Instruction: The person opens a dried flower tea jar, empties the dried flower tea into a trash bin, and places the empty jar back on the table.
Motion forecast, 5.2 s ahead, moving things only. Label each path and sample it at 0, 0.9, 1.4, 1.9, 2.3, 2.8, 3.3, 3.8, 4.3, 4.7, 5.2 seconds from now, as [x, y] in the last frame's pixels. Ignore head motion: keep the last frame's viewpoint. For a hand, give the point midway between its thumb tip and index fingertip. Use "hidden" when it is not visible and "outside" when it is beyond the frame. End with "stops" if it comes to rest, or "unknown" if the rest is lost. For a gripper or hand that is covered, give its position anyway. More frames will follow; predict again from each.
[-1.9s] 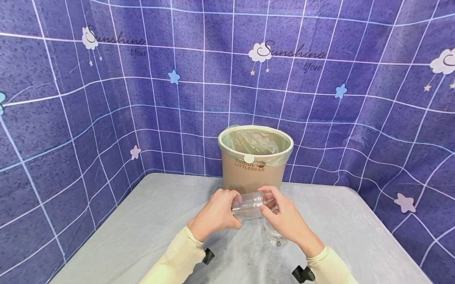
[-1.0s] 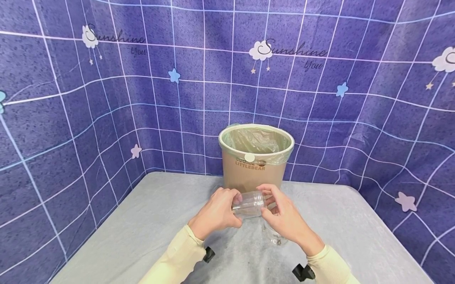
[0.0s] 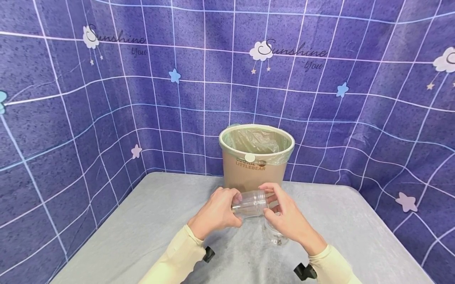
clear plastic jar of dried flower tea: [247, 204] [237, 193] [230, 187] [227, 184] [225, 182] [222, 181] [215, 176] [211, 174] stops
clear round jar lid: [264, 201] [267, 196] [262, 201] [255, 205] [249, 214] [245, 226] [243, 231] [243, 233] stops
left hand: [234, 212] [226, 201] [219, 195] [216, 191] [215, 190] [212, 189] [206, 184] [202, 182] stops
right hand: [257, 199] [261, 195] [258, 198] [248, 203] [240, 212] [235, 224] [235, 228] [236, 230] [237, 232] [237, 235] [237, 236]

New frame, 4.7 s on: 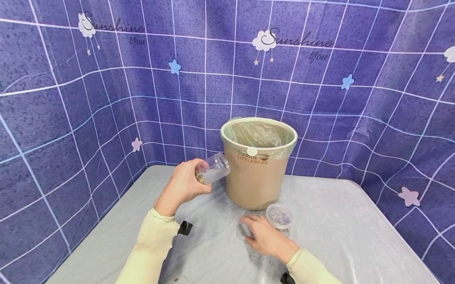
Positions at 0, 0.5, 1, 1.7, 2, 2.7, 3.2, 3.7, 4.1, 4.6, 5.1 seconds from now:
clear plastic jar of dried flower tea: [213, 169] [213, 169] [213, 169] [211, 167] [210, 163] [214, 145] [217, 141] [221, 138] [221, 136] [224, 127] [230, 118]
left hand: [204, 177] [204, 178] [204, 177] [204, 175] [203, 172] [205, 154] [207, 149] [211, 147] [213, 144] [215, 136] [218, 126]
right hand: [238, 229] [238, 231] [239, 228] [253, 199] [270, 174] [283, 146] [277, 150] stops

